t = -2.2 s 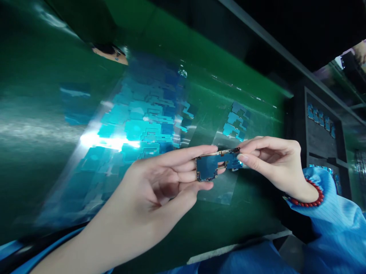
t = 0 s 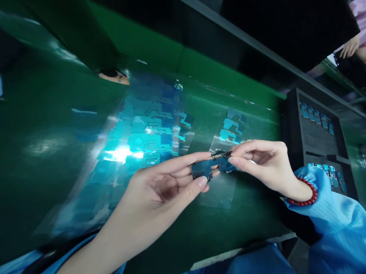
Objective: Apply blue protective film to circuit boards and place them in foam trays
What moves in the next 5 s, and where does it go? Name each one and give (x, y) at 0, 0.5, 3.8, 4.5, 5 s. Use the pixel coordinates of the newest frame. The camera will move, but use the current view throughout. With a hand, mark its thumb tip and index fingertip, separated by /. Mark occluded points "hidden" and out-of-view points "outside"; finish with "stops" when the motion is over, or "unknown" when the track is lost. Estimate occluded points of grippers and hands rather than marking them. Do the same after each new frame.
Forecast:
phone circuit board: (212, 165) (211, 165) (310, 141) stops
blue protective film piece: (212, 166) (211, 166) (310, 141) stops
clear backing sheet with blue films: (223, 156) (223, 156) (223, 156) (205, 166) (198, 146)
left hand: (212, 176)/(209, 156) (212, 173)/(210, 156) (191, 159)/(193, 157) (192, 146)/(194, 156) (199, 146)/(197, 157)
right hand: (230, 165)/(232, 161) (230, 164)/(233, 161) (326, 119)/(325, 118) (228, 161)/(205, 152) (244, 175)/(228, 153)

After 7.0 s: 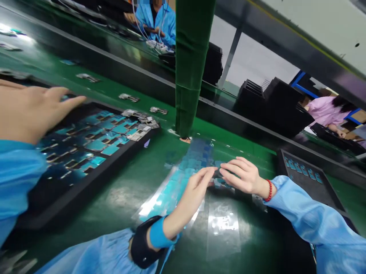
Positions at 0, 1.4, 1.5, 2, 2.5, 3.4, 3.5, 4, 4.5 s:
phone circuit board: hidden hidden (190, 145) (229, 182) (224, 181) (228, 182) (231, 179) (233, 182) (234, 184)
blue protective film piece: hidden hidden (244, 182) (242, 175) (243, 174) (238, 181) (236, 182) (235, 183) (234, 184)
clear backing sheet with blue films: (223, 205) (222, 215) stops
left hand: (216, 172)/(219, 174) (153, 133)/(149, 133) (185, 143)/(180, 143) (228, 176)/(225, 173) (230, 177)/(225, 177) (233, 183)/(228, 177) (234, 183)/(230, 177) (232, 190)/(231, 177) (231, 192)/(231, 177)
right hand: (224, 177)/(219, 175) (256, 182)/(256, 185) (258, 181)/(258, 184) (252, 175)/(252, 177) (252, 173)/(253, 175) (249, 179)/(249, 180) (248, 180)/(249, 181) (247, 180)/(248, 181) (245, 182)/(247, 182)

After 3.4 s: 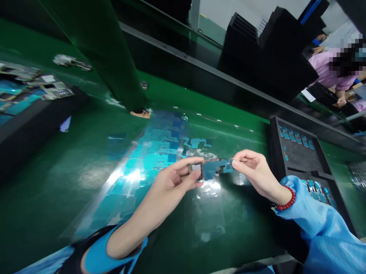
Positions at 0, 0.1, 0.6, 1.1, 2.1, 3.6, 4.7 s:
phone circuit board: (203, 170) (207, 166) (209, 170) stops
blue protective film piece: (217, 167) (215, 169) (214, 170) (211, 172) stops
left hand: (208, 173)/(205, 160) (209, 174)/(208, 161) (207, 183)/(208, 162) (206, 185)/(207, 163) (205, 184)/(208, 163) (203, 183)/(206, 164) (205, 178)/(206, 167)
right hand: (231, 164)/(233, 164) (230, 165)/(232, 165) (229, 166)/(232, 165) (226, 168)/(230, 167) (225, 170)/(229, 167) stops

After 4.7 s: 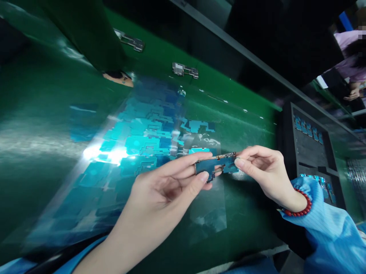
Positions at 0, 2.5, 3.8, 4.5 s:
phone circuit board: (216, 166) (320, 155) hidden hidden
blue protective film piece: (216, 166) (320, 155) hidden hidden
phone circuit board: (129, 40) (129, 40) (129, 40) (185, 132)
left hand: (210, 174)/(211, 158) (212, 169)/(207, 161) (173, 162)/(159, 170) (194, 144)/(194, 141)
right hand: (234, 163)/(238, 162) (301, 147)/(301, 145) (205, 96)/(203, 86) (186, 129)/(197, 122)

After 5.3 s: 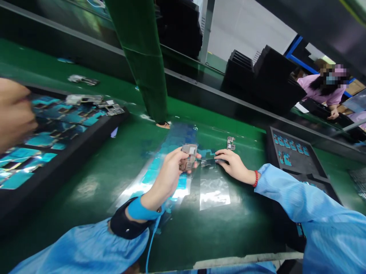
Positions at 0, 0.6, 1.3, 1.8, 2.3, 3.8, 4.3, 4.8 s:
phone circuit board: (189, 157) (200, 173) (204, 187) (198, 196) (203, 186) (212, 154) (211, 156) (205, 160)
blue protective film piece: (207, 156) (212, 160) (228, 150) (216, 167) (220, 164) (217, 164) (215, 167) (221, 159)
left hand: (191, 153)/(195, 155) (208, 161)/(201, 173) (217, 174)/(209, 188) (218, 168)/(216, 184) (218, 169)/(209, 181) (210, 164)/(209, 158) (212, 172)/(213, 158) (210, 165)/(205, 158)
right hand: (216, 162)/(213, 161) (222, 164)/(216, 162) (229, 150)/(225, 161) (221, 170)/(217, 160) (229, 169)/(227, 145) (229, 162)/(231, 161) (227, 163)/(229, 162) (232, 157)/(234, 157)

